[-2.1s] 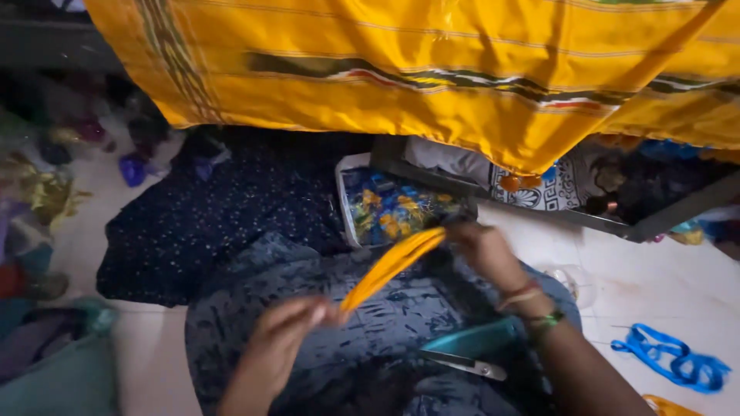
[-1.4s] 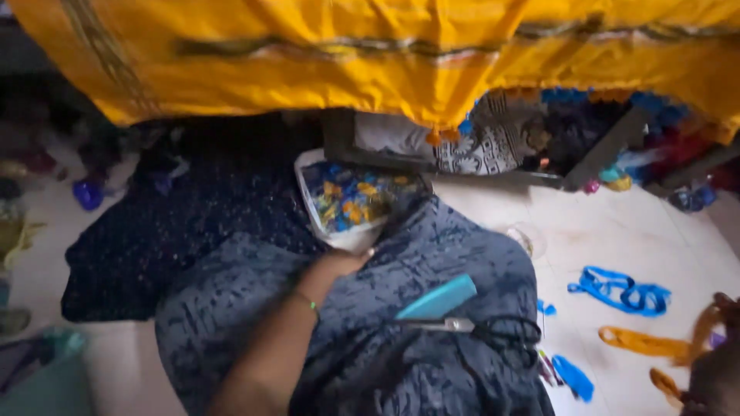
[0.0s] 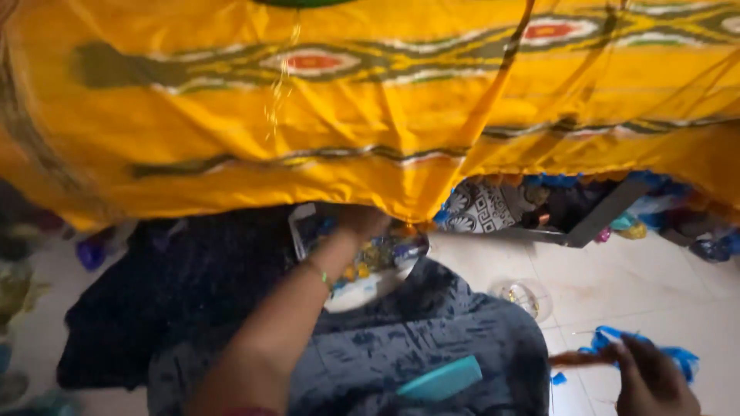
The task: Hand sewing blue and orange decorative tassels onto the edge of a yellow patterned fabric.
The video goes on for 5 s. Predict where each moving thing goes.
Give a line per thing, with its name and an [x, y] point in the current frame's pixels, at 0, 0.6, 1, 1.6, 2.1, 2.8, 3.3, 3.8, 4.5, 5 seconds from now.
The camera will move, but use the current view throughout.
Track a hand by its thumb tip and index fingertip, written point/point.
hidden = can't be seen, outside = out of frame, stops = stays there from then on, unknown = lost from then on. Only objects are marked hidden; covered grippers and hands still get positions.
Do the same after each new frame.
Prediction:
orange thread bundle with needle: [592, 359] [576, 344] [567, 341] hidden hidden [501, 325] stops
black-handled metal scissors: hidden hidden hidden hidden hidden [464, 402] [549, 366] [592, 224] [552, 198] [555, 204]
yellow patterned fabric: [382, 110] [382, 110] [382, 110] [389, 110] [373, 111] [394, 110] [386, 98] [405, 76] [406, 85] [410, 92]
left hand: [391, 221]/[391, 203] [398, 267]/[401, 249] [400, 269]/[407, 250] [386, 216]/[395, 195] [367, 219]/[376, 199] [396, 228]/[403, 214] [399, 223]/[421, 202] [408, 159]/[429, 152] [402, 166]/[420, 157] [405, 166]/[418, 162]
right hand: [621, 347]/[627, 343] [601, 324]/[608, 318] [642, 370]/[647, 364] [493, 335]/[491, 318] [439, 220]/[420, 194] outside/[498, 411] [553, 398]/[552, 379] [598, 312]/[636, 255] [582, 294]/[612, 238] [591, 302]/[621, 241]

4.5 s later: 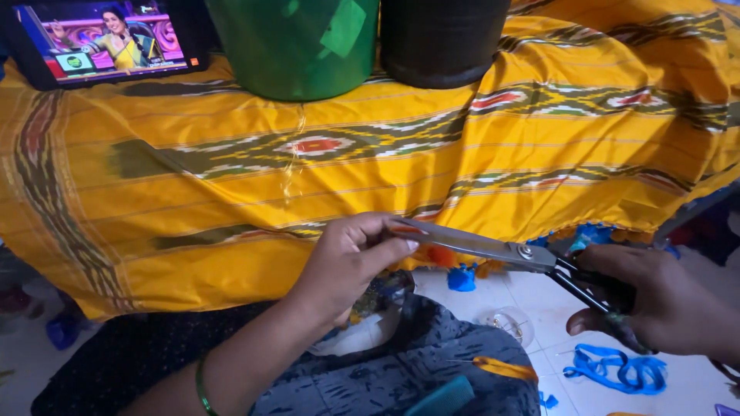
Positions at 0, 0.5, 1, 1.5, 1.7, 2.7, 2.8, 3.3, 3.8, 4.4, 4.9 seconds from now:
orange thread bundle with needle: [505, 369] [505, 369] [505, 369] [505, 369] [505, 369] [505, 369] [505, 369] [505, 369] [505, 369] [505, 369] [539, 370]
black-handled metal scissors: [533, 257] [540, 262] [539, 263] [547, 254] [548, 249] [538, 255] [542, 255] outside outside stops
yellow patterned fabric: [387, 173] [391, 178] [393, 178] [390, 178] [387, 175] [386, 175] [386, 175] [375, 187] [386, 190] [364, 195] [376, 189]
left hand: [409, 245]/[421, 235] [409, 244]/[418, 239] [408, 243]/[415, 238] [401, 246]/[411, 228] [392, 242]/[405, 227] [407, 248]/[414, 240] [408, 248]/[416, 240] [400, 327]/[395, 312] [340, 293]/[335, 246] [387, 281]/[385, 260] [408, 335]/[407, 316]
right hand: [571, 329]/[579, 276] [580, 334]/[587, 278] [567, 335]/[577, 280] [573, 330]/[588, 275] [579, 326]/[596, 271] [589, 325]/[595, 279] [589, 325]/[594, 283] outside [560, 262]/[536, 248] [530, 291]/[526, 281] [480, 381]/[466, 365]

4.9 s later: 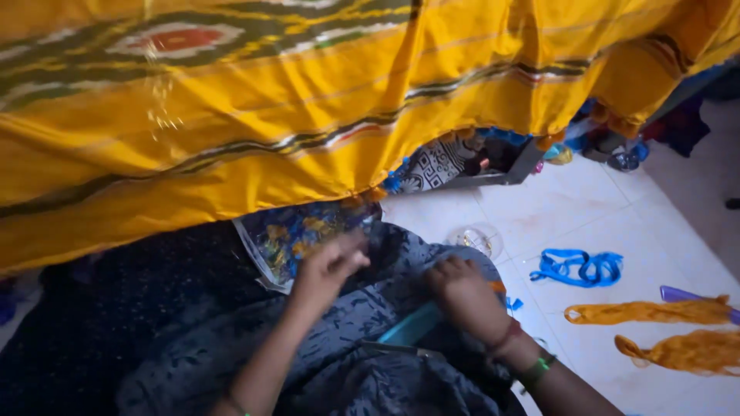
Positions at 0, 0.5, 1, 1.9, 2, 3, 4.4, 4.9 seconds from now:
orange thread bundle with needle: [495, 288] [408, 257] [470, 255] hidden hidden hidden [511, 78] [484, 274]
yellow patterned fabric: [289, 83] [289, 83] [286, 79] [262, 81] [259, 80] [247, 73] [260, 81] [231, 79]
left hand: [360, 254]/[359, 234] [371, 293]/[363, 291] [320, 212]/[323, 197] [328, 255]/[328, 234] [327, 254]/[327, 233] [321, 221]/[335, 226] [314, 220]/[333, 212] [300, 245]/[305, 226]
right hand: [438, 292]/[425, 277] [508, 197]/[507, 197] [419, 234]/[415, 220] [376, 249]/[358, 244] [371, 250]/[356, 245] [322, 240]/[315, 237] [658, 199]/[642, 189] [527, 342]/[516, 332]

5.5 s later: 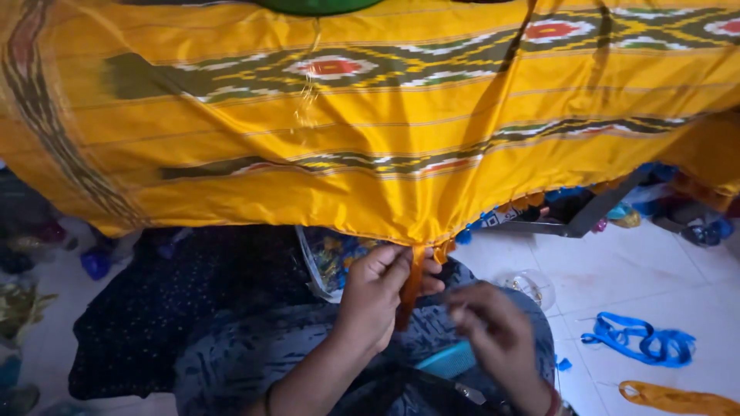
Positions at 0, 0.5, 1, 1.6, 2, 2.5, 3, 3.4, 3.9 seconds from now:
orange thread bundle with needle: [412, 287] [426, 270] [432, 273] [429, 300] [422, 283] [424, 284] [415, 285] [408, 293] [421, 275]
yellow patterned fabric: [399, 116] [398, 124] [401, 128] [402, 125] [398, 122] [401, 122] [396, 123] [397, 129] [379, 127]
left hand: [408, 254]/[427, 252] [409, 274]/[418, 256] [418, 271]/[422, 260] [423, 272]/[435, 267] [415, 269]/[432, 268] [416, 269]/[428, 264] [409, 267]/[428, 267] [400, 267]/[410, 263] [421, 250]/[420, 226]
right hand: [446, 328]/[442, 310] [435, 280]/[440, 270] [479, 279]/[489, 263] [456, 307]/[461, 303] [429, 387]/[427, 373] [443, 299]/[450, 287] [452, 340]/[455, 319] [415, 247]/[403, 251] [448, 306]/[449, 291]

